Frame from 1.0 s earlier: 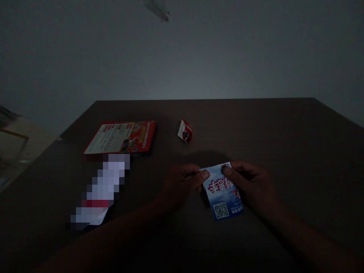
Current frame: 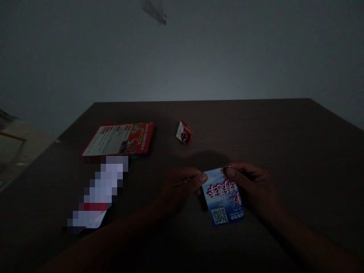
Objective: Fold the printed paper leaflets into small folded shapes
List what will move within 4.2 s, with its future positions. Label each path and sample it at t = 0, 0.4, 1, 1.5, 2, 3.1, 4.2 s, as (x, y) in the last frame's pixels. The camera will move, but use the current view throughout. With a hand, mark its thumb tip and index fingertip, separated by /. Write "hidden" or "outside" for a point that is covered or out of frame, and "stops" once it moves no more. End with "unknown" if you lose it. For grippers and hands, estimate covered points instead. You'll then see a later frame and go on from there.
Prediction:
blue printed leaflet with QR code: (222, 196) (219, 194) (217, 198) (219, 202) (218, 220) (219, 220) (206, 192)
left hand: (207, 175)/(203, 193) (206, 176)/(204, 192) (203, 174)/(201, 189) (204, 176)/(198, 189) (214, 182)/(212, 185) (214, 178)/(212, 188) (196, 161)/(195, 169)
right hand: (225, 171)/(224, 172) (226, 173)/(226, 174) (229, 171)/(228, 175) (227, 172)/(227, 178) (213, 182)/(216, 188) (214, 188)/(217, 193) (222, 189)/(226, 199)

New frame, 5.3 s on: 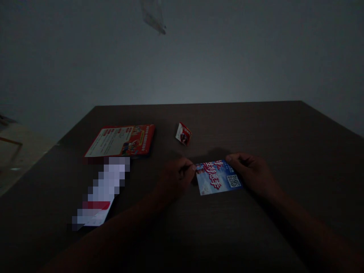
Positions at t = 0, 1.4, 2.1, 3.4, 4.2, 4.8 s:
blue printed leaflet with QR code: (218, 177) (219, 178) (219, 189) (215, 176) (213, 186) (216, 184)
left hand: (194, 167)/(193, 173) (196, 179)/(200, 172) (204, 200)/(208, 184) (208, 197)/(203, 181) (214, 206)/(204, 182) (207, 192)/(201, 187)
right hand: (226, 158)/(226, 166) (224, 159)/(224, 167) (223, 171)/(222, 173) (212, 198)/(200, 186) (216, 181)/(222, 157) (244, 164)/(232, 155)

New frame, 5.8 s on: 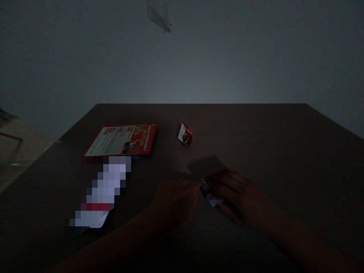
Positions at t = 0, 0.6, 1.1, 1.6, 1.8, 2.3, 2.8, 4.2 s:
blue printed leaflet with QR code: (210, 189) (210, 178) (212, 172) (213, 171) (215, 170) (215, 168) stops
left hand: (196, 194)/(200, 190) (196, 190)/(199, 187) (197, 188)/(198, 185) (203, 190)/(205, 185) (211, 200)/(217, 187) (211, 203)/(215, 182) (212, 202)/(213, 181) (211, 200)/(209, 181)
right hand: (218, 202)/(205, 186) (212, 206)/(202, 188) (217, 189)/(213, 191) (217, 181)/(218, 189) (218, 180)/(220, 189) (218, 177)/(220, 185) (218, 177)/(221, 184) (220, 174)/(223, 181)

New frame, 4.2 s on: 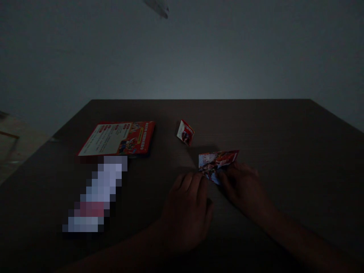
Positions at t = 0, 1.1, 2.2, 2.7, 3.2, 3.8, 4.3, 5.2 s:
left hand: (212, 202)/(210, 182) (214, 202)/(209, 180) (215, 203)/(210, 183) (218, 209)/(216, 184) (219, 211)/(215, 186) (220, 212)/(211, 185) (220, 212)/(212, 185) (217, 209)/(211, 185)
right hand: (221, 174)/(224, 181) (221, 175)/(224, 183) (222, 175)/(223, 180) (222, 175)/(223, 179) (216, 178)/(225, 183) (221, 182)/(231, 186) (224, 184)/(232, 186) (234, 189)/(237, 191)

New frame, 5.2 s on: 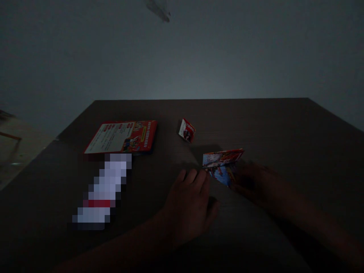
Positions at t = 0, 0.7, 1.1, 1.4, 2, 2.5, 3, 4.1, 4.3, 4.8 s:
blue printed leaflet with QR code: (221, 165) (223, 169) (224, 172) (223, 173) (227, 190) (220, 184) (217, 172) (213, 168) stops
left hand: (218, 201)/(213, 179) (206, 175)/(199, 166) (208, 175)/(204, 169) (205, 177)/(208, 165) (206, 176)/(210, 175) (199, 187)/(205, 182) (203, 183)/(198, 181) (205, 176)/(195, 180) stops
right hand: (235, 184)/(237, 186) (238, 183)/(246, 180) (231, 167)/(227, 164) (240, 176)/(233, 171) (245, 186)/(236, 187) (234, 192)/(228, 190) (229, 183)/(225, 181) (223, 173)/(223, 174) (221, 173)/(222, 168) (213, 177)/(225, 152)

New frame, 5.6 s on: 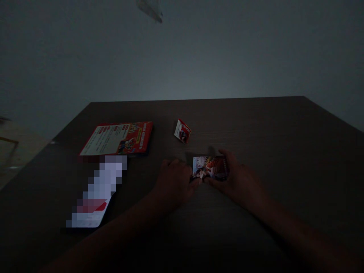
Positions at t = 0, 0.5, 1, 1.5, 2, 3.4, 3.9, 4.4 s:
blue printed leaflet with QR code: (209, 168) (207, 167) (207, 169) (207, 169) (207, 169) (209, 169) (211, 175) (210, 171)
left hand: (201, 179)/(191, 179) (195, 180)/(187, 183) (194, 181)/(186, 185) (194, 181)/(186, 184) (194, 180)/(186, 183) (191, 182)/(194, 180) (194, 183)/(198, 177) (194, 182)/(197, 177)
right hand: (209, 177)/(219, 151) (209, 177)/(219, 151) (213, 178)/(220, 151) (220, 178)/(224, 151) (226, 176)/(227, 153) (215, 184)/(208, 177) (218, 185)/(211, 181) (209, 197)/(197, 180)

